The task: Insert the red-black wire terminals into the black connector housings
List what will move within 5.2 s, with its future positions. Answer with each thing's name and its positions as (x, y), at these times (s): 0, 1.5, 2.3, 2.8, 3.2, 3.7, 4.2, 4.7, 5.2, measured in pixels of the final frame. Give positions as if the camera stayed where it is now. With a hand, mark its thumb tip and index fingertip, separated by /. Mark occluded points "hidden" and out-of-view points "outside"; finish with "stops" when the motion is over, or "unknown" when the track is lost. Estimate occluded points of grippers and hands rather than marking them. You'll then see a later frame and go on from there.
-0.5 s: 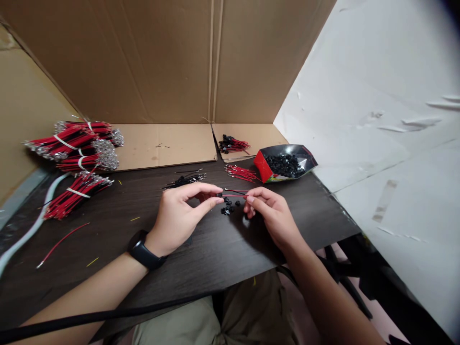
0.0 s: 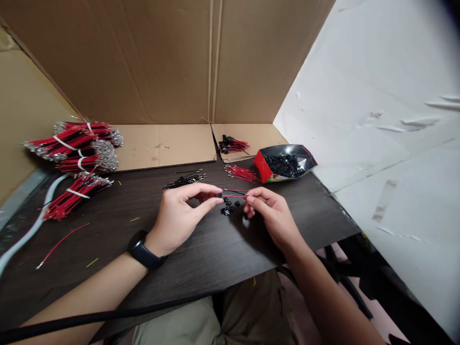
red-black wire pair with black connector: (234, 193) (270, 123) (262, 130) (262, 131) (262, 132) (263, 131) (265, 131) (259, 133) (240, 157)
left hand: (222, 199)/(221, 193) (172, 164)/(172, 161) (174, 166)/(174, 163) (173, 166)/(174, 163) (174, 166)/(174, 163) (174, 166)/(175, 163) (173, 165)/(172, 162) (173, 166)/(173, 163) (178, 175)/(182, 174)
right hand: (246, 197)/(246, 199) (280, 127)/(281, 131) (274, 134)/(273, 137) (273, 135)/(272, 137) (273, 135)/(272, 137) (274, 135)/(273, 137) (275, 134)/(273, 136) (269, 136)/(269, 136) (250, 153)/(247, 154)

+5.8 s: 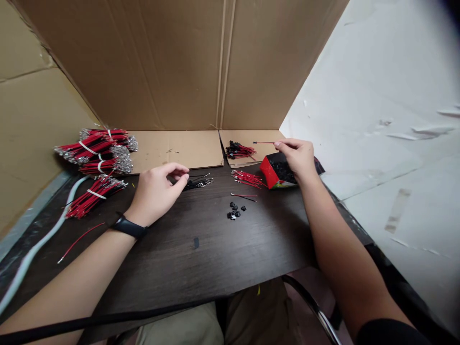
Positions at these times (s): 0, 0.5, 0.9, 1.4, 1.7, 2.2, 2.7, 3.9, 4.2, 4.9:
red-black wire pair with black connector: (265, 143) (267, 141) (267, 142) (277, 138) (285, 137) (283, 138) (295, 182) (292, 205) (312, 230) (312, 230)
right hand: (276, 143)/(275, 143) (278, 143)/(277, 144) (277, 143)/(276, 143) (288, 141)/(286, 142) (294, 139)/(292, 139) (293, 140)/(292, 141) (306, 185)/(306, 185) (297, 198)/(297, 199) (254, 199)/(247, 198) (255, 207)/(252, 204)

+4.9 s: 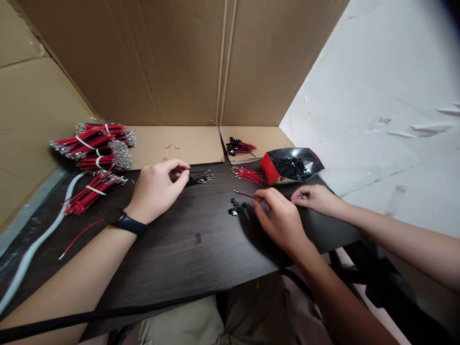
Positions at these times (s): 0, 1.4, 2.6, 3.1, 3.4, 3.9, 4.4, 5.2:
right hand: (257, 203)/(253, 200) (256, 237)/(252, 234) stops

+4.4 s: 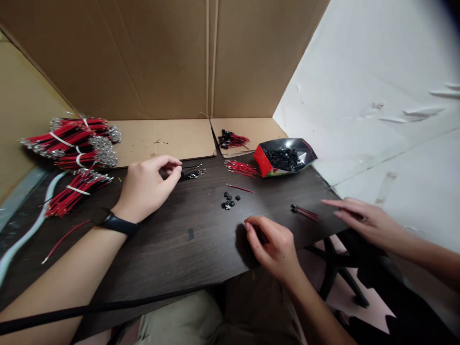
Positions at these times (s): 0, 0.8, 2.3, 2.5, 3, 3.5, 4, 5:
single red wire: (239, 188) (239, 188) (239, 188) (239, 188) (239, 188) (239, 188) (239, 186) (212, 167)
left hand: (178, 169)/(181, 168) (179, 169)/(182, 167) (179, 168)/(182, 168) (179, 169)/(181, 167) (179, 169)/(181, 167) (177, 172)/(181, 171) (177, 174)/(182, 172) (196, 172)/(198, 172)
right hand: (249, 229)/(245, 228) (249, 229)/(245, 228) (249, 227)/(244, 228) (249, 229)/(244, 228) (253, 225)/(248, 210) (258, 202)/(252, 196) (251, 193)/(250, 196) (253, 188)/(246, 168)

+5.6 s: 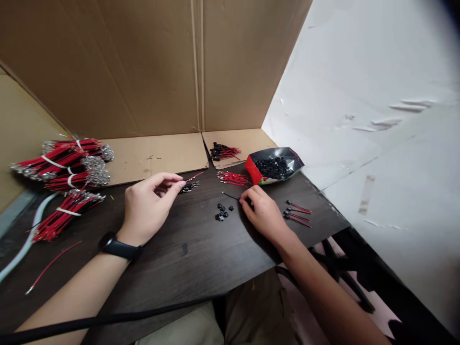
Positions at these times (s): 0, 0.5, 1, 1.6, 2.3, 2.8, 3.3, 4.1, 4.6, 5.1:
single red wire: (193, 177) (188, 176) (186, 178) (180, 170) (180, 170) (166, 176) (173, 179) (182, 183) (195, 178) (211, 171)
single black wire: (231, 196) (231, 196) (232, 197) (202, 186) (190, 187) (195, 187) (197, 187) hidden hidden hidden
left hand: (182, 182)/(181, 182) (181, 184)/(179, 180) (174, 181)/(177, 182) (168, 175)/(170, 176) (167, 174)/(169, 174) (164, 174)/(167, 172) (159, 173)/(164, 171) (176, 186)/(176, 185) (171, 181)/(173, 178) (192, 188)/(195, 179)
right hand: (243, 200)/(242, 203) (244, 201)/(242, 204) (243, 200)/(243, 204) (210, 187)/(209, 187) (200, 187)/(193, 187) (208, 179)/(200, 178) (205, 182)/(203, 182) (198, 189)/(190, 189) (179, 194)/(180, 196) (204, 163)/(204, 171)

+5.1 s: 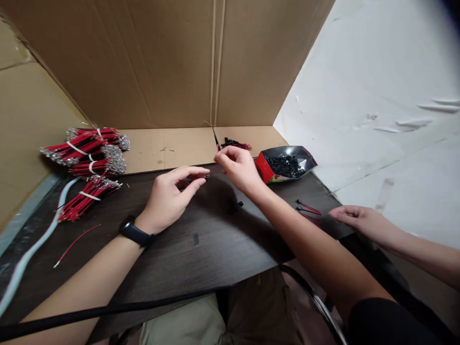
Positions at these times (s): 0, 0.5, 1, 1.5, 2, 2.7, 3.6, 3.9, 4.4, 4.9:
single red wire: (224, 165) (235, 171) hidden hidden hidden hidden hidden hidden hidden hidden
black connector housing: (208, 175) (205, 177) (210, 181) (213, 184) (213, 184) (213, 184) (197, 175) (195, 172) (186, 164) (186, 165)
left hand: (205, 180)/(208, 172) (208, 178)/(206, 174) (211, 179)/(209, 178) (214, 187)/(213, 180) (216, 185)/(215, 180) (215, 182)/(214, 187) (200, 174)/(198, 169) (197, 171)/(194, 167) (189, 167)/(187, 163) (187, 167)/(188, 164)
right hand: (218, 156)/(217, 164) (242, 170)/(241, 174) (211, 186)/(211, 181) (214, 189)/(217, 179) (214, 191)/(216, 179) (213, 189)/(214, 183) (245, 173)/(242, 178) (245, 172)/(244, 176) (218, 166)/(209, 168) (212, 178)/(208, 180)

